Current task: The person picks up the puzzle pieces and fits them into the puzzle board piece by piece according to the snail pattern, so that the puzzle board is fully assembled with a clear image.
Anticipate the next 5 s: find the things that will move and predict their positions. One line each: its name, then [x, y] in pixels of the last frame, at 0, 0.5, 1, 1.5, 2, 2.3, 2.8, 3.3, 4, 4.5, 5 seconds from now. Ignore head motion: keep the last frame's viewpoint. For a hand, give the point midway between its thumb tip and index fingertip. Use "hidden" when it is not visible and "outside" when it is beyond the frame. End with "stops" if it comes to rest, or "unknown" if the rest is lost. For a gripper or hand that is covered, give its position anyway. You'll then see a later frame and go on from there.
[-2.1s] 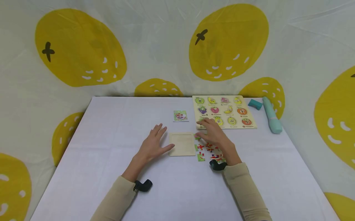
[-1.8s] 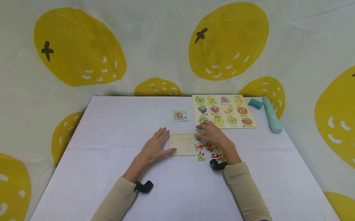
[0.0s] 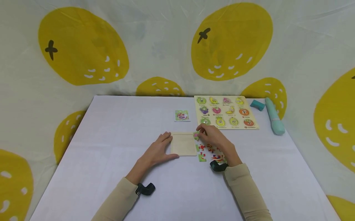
green corner puzzle piece with pink spot: [196, 136] [186, 136] [179, 138] stops
right hand: [200, 134] [190, 134] [182, 136] [181, 137] [181, 138] [181, 138] [184, 137] [192, 137] [206, 136] [213, 137] [213, 138]

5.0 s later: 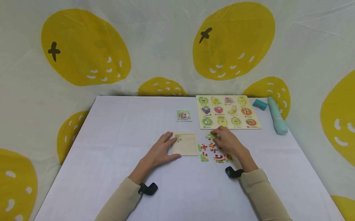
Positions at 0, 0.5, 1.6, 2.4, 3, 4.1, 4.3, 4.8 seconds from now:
green edge puzzle piece: [210, 137] [211, 137] [211, 136] [203, 133] [190, 136] [182, 137] stops
right hand: [216, 137] [216, 137] [217, 136] [208, 132] [195, 133] [188, 137] stops

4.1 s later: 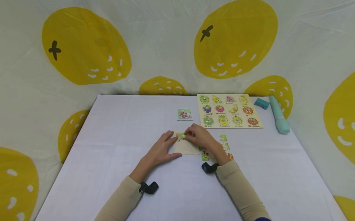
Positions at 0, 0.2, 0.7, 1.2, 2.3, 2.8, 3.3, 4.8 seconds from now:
right hand: [189, 136] [188, 137] [187, 138] [189, 137] [195, 132] [206, 133] [216, 134] [227, 139]

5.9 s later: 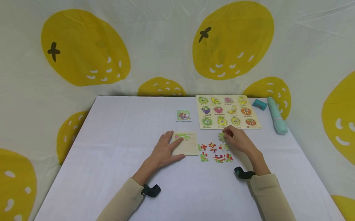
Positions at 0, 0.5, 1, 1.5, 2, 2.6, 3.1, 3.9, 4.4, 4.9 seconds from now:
green and yellow corner puzzle piece: [222, 137] [217, 133] [207, 131] [199, 133] [193, 136] stops
right hand: [228, 135] [222, 131] [212, 129] [204, 131] [198, 133] [196, 135] [194, 138] [194, 138] [194, 138] [197, 136]

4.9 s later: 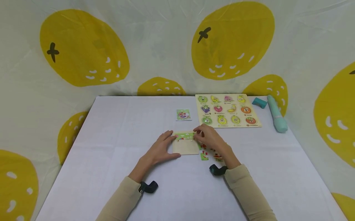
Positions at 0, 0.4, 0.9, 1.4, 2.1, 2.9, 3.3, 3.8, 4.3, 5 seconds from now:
green and red edge puzzle piece: [201, 146] [201, 146] [201, 146] [202, 146] [203, 146] [200, 144] [194, 141] [186, 141] [180, 142] [181, 142]
right hand: [197, 135] [201, 137] [206, 143] [206, 147] [207, 146] [205, 142] [199, 139] [192, 138] [185, 141] [184, 144]

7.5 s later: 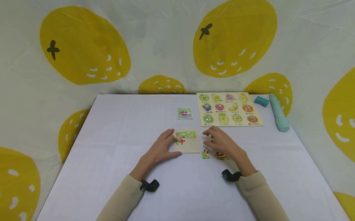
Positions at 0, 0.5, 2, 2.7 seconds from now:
red and white center puzzle piece: hidden [213, 142] [213, 142] [205, 139]
right hand: [207, 140] [215, 144] [217, 140] [209, 136]

